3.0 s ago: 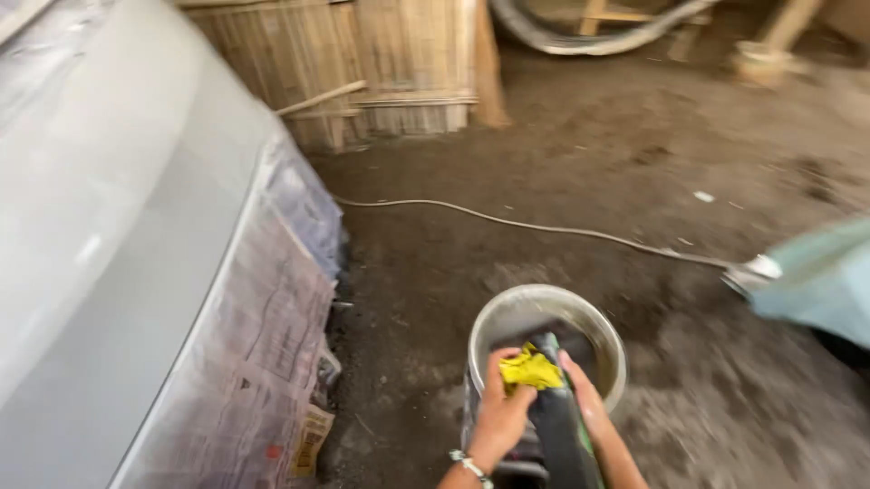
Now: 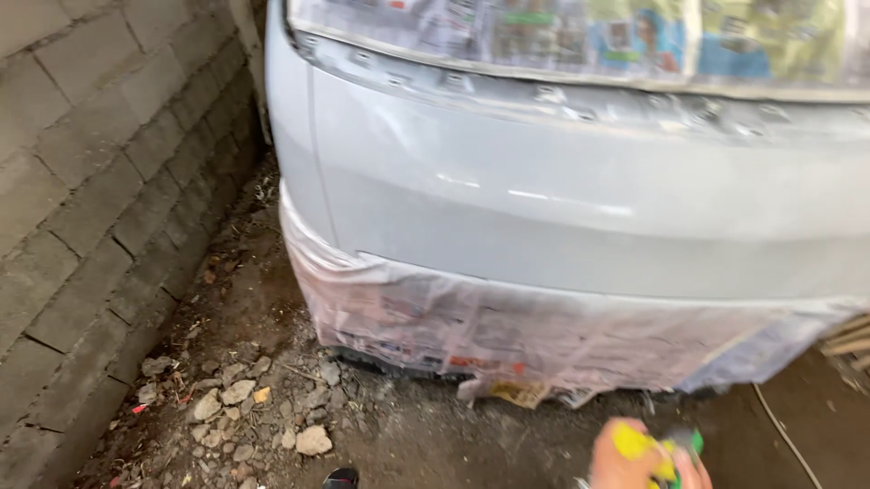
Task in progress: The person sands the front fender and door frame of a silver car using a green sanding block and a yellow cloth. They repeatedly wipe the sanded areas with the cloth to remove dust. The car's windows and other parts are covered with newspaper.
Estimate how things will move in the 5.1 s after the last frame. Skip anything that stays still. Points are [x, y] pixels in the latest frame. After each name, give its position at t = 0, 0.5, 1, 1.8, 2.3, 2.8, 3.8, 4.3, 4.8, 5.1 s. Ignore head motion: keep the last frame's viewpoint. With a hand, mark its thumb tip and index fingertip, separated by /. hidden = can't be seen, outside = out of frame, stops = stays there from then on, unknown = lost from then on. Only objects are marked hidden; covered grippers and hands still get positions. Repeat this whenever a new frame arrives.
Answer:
green sanding block with sandpaper: [682, 455] [364, 127] [295, 62] [275, 88] [313, 81] [317, 70] [306, 98] [308, 101] [301, 97] [299, 97]
yellow and dark gray cloth bunch: [642, 451] [333, 135] [280, 8] outside [248, 90] [282, 107] outside [233, 48] [224, 20] [231, 15]
left hand: [638, 462]/[627, 444] [346, 124]/[318, 102] outside outside [243, 81]/[248, 75] [285, 98]/[270, 87] outside [238, 46]/[228, 24] [242, 23]/outside [245, 6]/outside
right hand: [676, 468]/[675, 451] [339, 127]/[342, 82] [276, 65]/[274, 12] [267, 109]/[242, 62] [308, 60]/[321, 52] [307, 60]/[325, 27] [297, 92]/[331, 58] [299, 94]/[336, 68] [287, 94]/[331, 69] [285, 92]/[330, 66]

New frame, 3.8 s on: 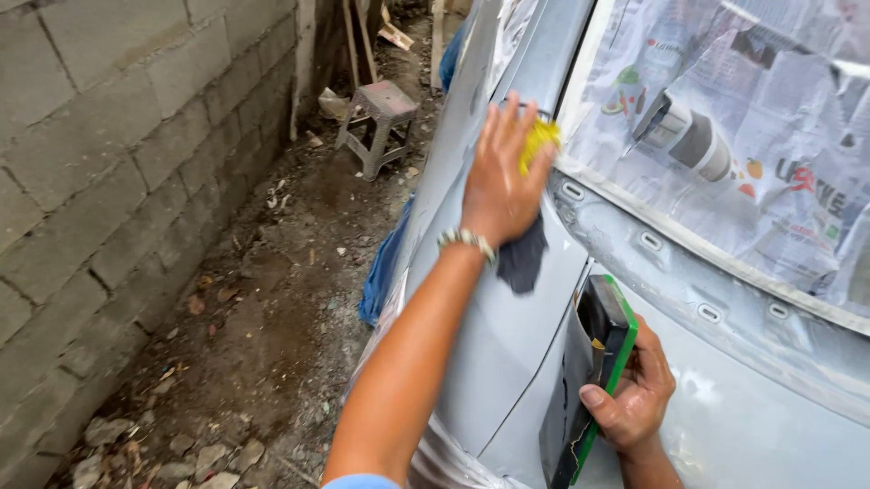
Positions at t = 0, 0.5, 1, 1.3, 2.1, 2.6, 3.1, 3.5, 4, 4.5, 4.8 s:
green sanding block with sandpaper: [590, 383] [581, 375] [573, 369] [570, 369] [564, 378] [572, 366] [567, 357] [572, 359] [581, 358] [571, 364] [560, 387]
yellow and dark gray cloth bunch: [536, 147] [457, 241] [474, 223] [480, 210] [480, 208] [415, 286] [489, 322] [461, 371] [476, 387] [480, 393] [482, 420]
left hand: [549, 143]/[530, 98] [468, 242]/[457, 203] [504, 237]/[487, 188] [509, 207]/[491, 163] [504, 207]/[491, 170] [418, 274]/[415, 257] [502, 323]/[479, 287] [466, 367]/[448, 337] [485, 382]/[456, 362] [498, 403]/[491, 367] [494, 430]/[489, 385]
right hand: [591, 386]/[623, 314] [584, 380]/[618, 320] [570, 379]/[610, 320] [568, 376]/[611, 316] [562, 377]/[604, 317] [567, 360]/[608, 306] [562, 356]/[601, 305] [565, 358]/[598, 294] [569, 354]/[605, 282] [554, 353]/[593, 284] [545, 369]/[586, 302]

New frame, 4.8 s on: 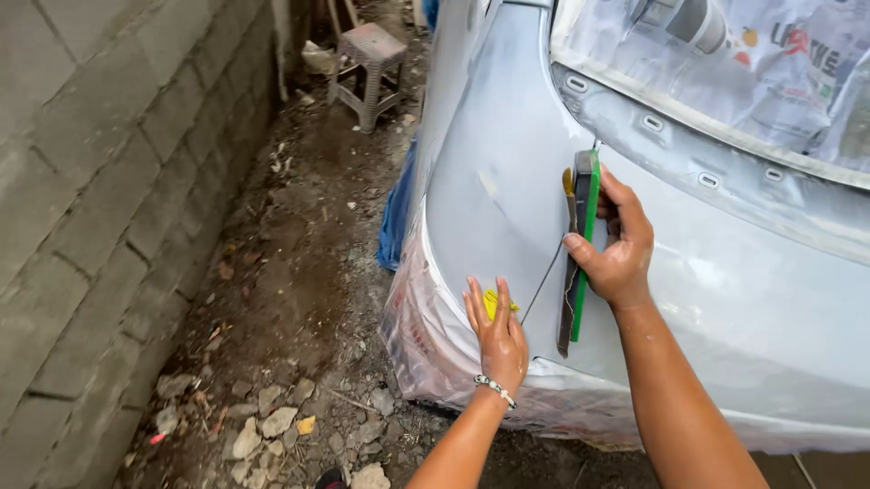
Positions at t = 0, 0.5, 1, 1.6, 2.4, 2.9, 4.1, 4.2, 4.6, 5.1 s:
green sanding block with sandpaper: [579, 251] [517, 359] [440, 354] [413, 330] [438, 337] [433, 284] [447, 293] [411, 256] [405, 259] [466, 299]
yellow and dark gray cloth bunch: [496, 307] [497, 353] [413, 388] [448, 307] [486, 229] [527, 206] [502, 196] [504, 195] [499, 190] [501, 198]
left hand: [507, 316]/[501, 275] [486, 327]/[498, 315] [405, 324]/[421, 313] [385, 298]/[395, 286] [419, 305]/[423, 299] [449, 260]/[406, 245] [456, 274]/[415, 254] [423, 240]/[383, 226] [423, 251]/[384, 240] [486, 291]/[444, 268]
right hand: [565, 236]/[600, 168] [509, 325]/[518, 277] [457, 336]/[436, 336] [445, 319]/[439, 310] [472, 264]/[466, 236] [508, 216]/[507, 192] [489, 204]/[487, 181] stops

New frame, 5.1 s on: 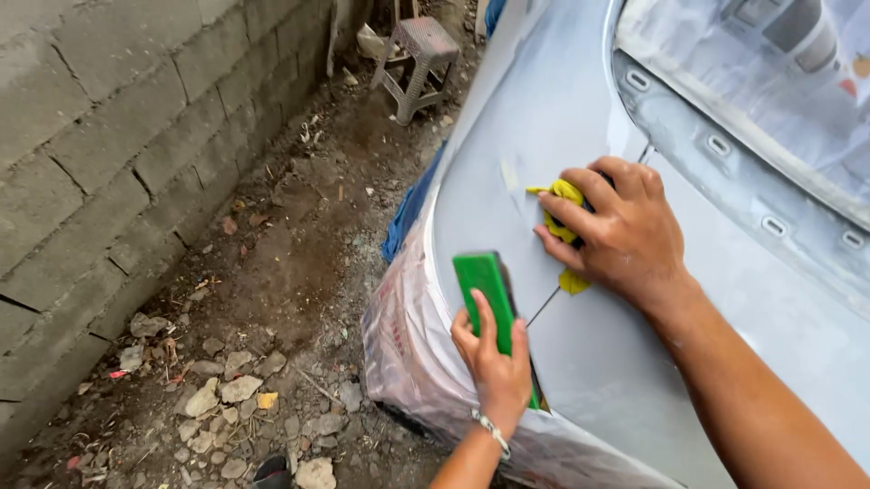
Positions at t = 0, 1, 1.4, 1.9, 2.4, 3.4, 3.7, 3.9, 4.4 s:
green sanding block with sandpaper: [498, 330] [438, 264] [484, 326] [437, 279] [471, 332] [484, 361] [507, 388] [506, 393] [444, 339]
yellow and dark gray cloth bunch: [565, 220] [562, 215] [565, 231] [568, 231] [563, 236] [571, 227] [571, 238] [578, 245] [570, 242]
left hand: [522, 325]/[478, 290] [452, 243]/[413, 220] [502, 311]/[460, 278] [445, 255]/[408, 239] [486, 316]/[443, 289] [504, 345]/[457, 319] [531, 381]/[482, 340] [530, 388]/[487, 343] [454, 353]/[435, 301]
right hand: [544, 229]/[547, 200] [542, 226]/[544, 199] [545, 235]/[547, 208] [547, 239]/[548, 215] [544, 241]/[546, 216] [550, 235]/[550, 210] [551, 245]/[551, 219] stops

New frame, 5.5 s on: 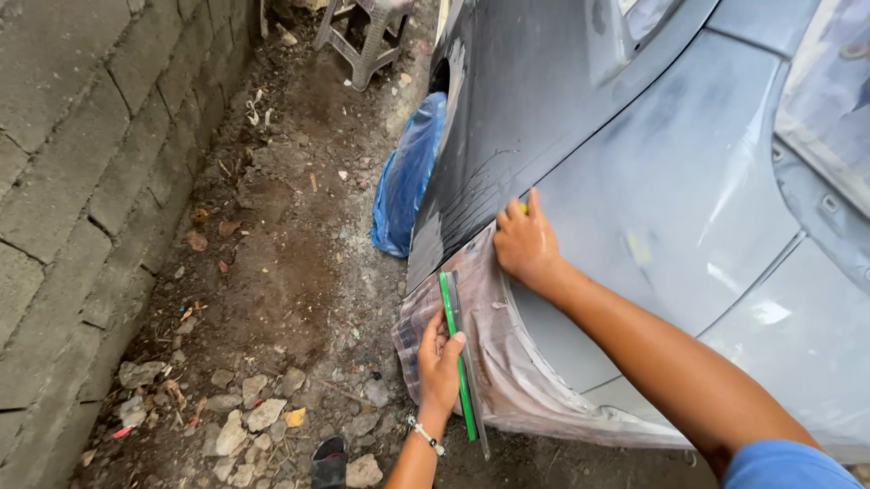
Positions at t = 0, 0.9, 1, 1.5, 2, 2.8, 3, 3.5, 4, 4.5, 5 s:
green sanding block with sandpaper: [461, 359] [503, 274] [528, 266] [578, 206] [646, 293] [694, 192] [725, 213] [741, 209] [706, 108] [720, 201] [689, 158]
yellow and dark gray cloth bunch: [522, 208] [643, 237] [646, 234] [662, 250] [745, 243] [806, 259] [812, 257] [820, 252] [814, 255] [794, 261] [783, 256]
left hand: [458, 334]/[449, 307] [509, 238]/[474, 226] [542, 232]/[502, 208] [612, 181]/[567, 139] [667, 276]/[650, 206] [726, 180]/[734, 109] [744, 213]/[764, 148] [760, 205]/[780, 141] [737, 118]/[745, 36] [733, 221]/[770, 145] [707, 176]/[737, 86]
right hand: [504, 244]/[510, 237] [627, 253]/[625, 228] [628, 250]/[625, 224] [641, 260]/[650, 225] [716, 254]/[785, 217] [804, 266]/[851, 232] [813, 266]/[858, 228] [831, 264]/outside [822, 265]/[863, 226] [797, 269]/[838, 238] [786, 266]/[828, 234]

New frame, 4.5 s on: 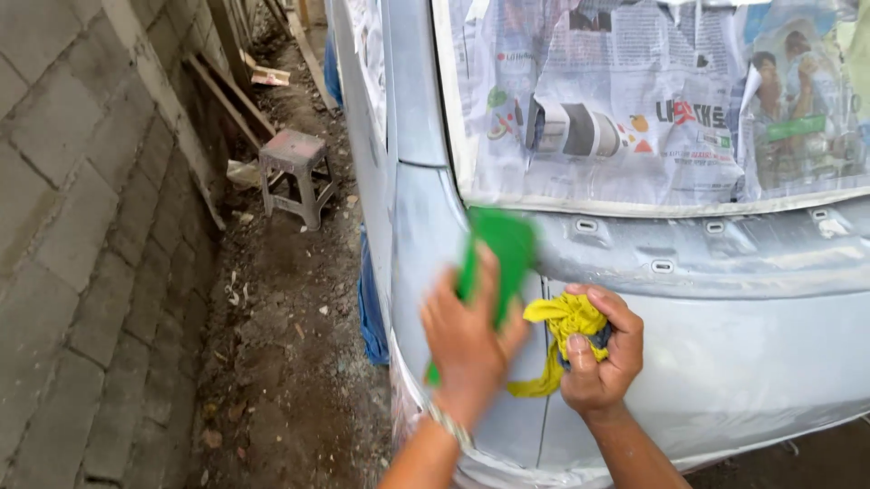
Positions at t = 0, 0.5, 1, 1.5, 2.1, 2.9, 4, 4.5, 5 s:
green sanding block with sandpaper: [483, 296] [444, 272] [403, 215] [481, 322] [401, 191] [387, 217] [367, 202] [366, 311] [390, 337]
yellow and dark gray cloth bunch: [571, 327] [556, 326] [560, 327] [558, 326] [547, 328] [502, 313] [474, 309] [431, 266] [440, 216]
left hand: [517, 304]/[484, 249] [477, 276]/[440, 217] [433, 206]/[381, 156] [503, 321]/[476, 263] [439, 204]/[398, 143] [412, 227]/[378, 169] [396, 203]/[355, 146] [384, 314]/[355, 269] [397, 320]/[374, 290]
right hand: [577, 333]/[596, 297] [562, 335]/[583, 297] [567, 334]/[590, 297] [563, 333]/[586, 296] [550, 334]/[571, 300] [500, 317]/[511, 290] [472, 309]/[482, 285] [412, 249]/[397, 214] [394, 195]/[386, 172]

